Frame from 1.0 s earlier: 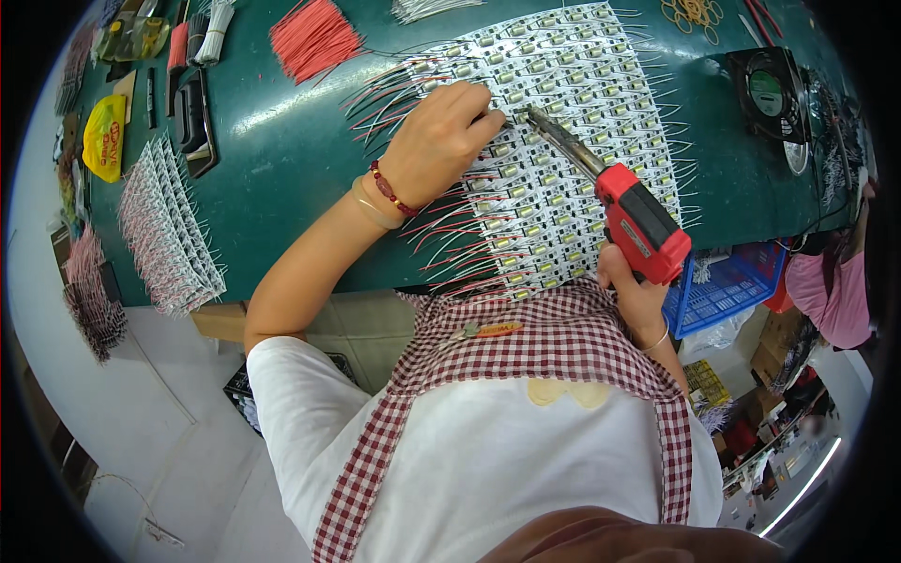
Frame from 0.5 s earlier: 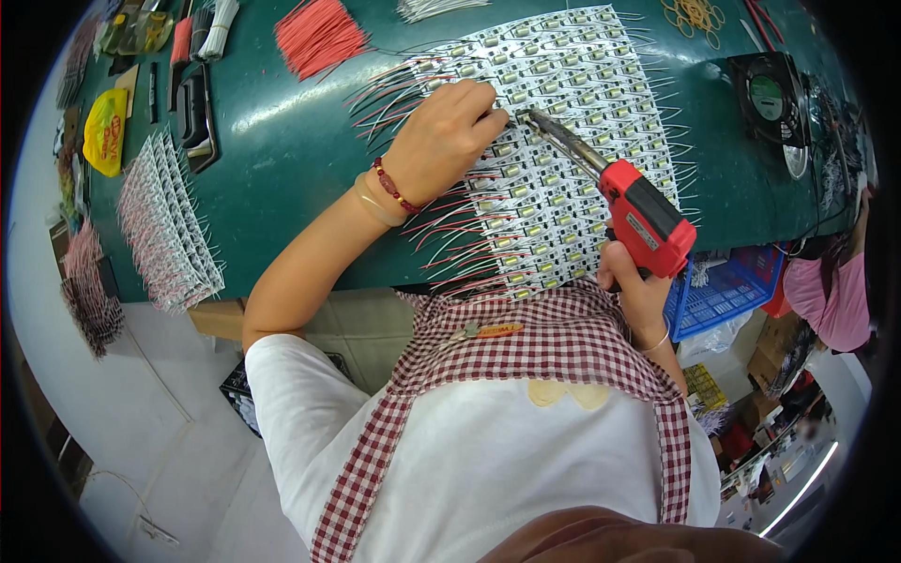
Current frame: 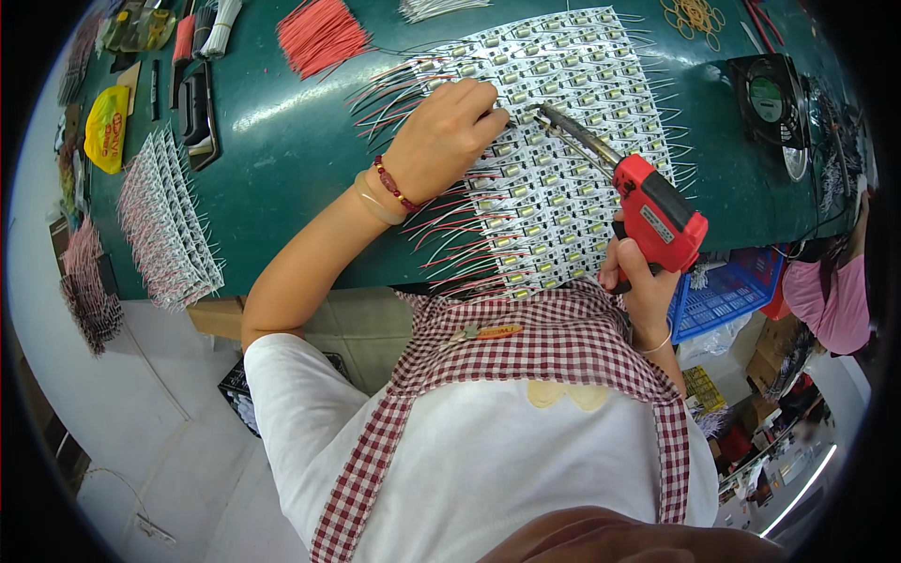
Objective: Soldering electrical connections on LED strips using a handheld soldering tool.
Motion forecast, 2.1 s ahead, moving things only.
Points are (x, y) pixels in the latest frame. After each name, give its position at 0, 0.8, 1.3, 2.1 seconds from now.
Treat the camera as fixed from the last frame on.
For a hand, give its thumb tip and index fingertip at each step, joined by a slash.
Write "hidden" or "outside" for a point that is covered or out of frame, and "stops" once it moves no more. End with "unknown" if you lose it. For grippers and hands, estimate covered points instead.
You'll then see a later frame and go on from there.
red and black soldering gun: (648, 204) (654, 211) (642, 228) (652, 241)
left hand: (482, 128)/(505, 116) (485, 127)/(503, 117) (488, 152)/(518, 138) (493, 148)/(515, 136)
right hand: (621, 241)/(617, 220) (625, 245)/(624, 218) (616, 264)/(612, 249) (621, 272)/(624, 241)

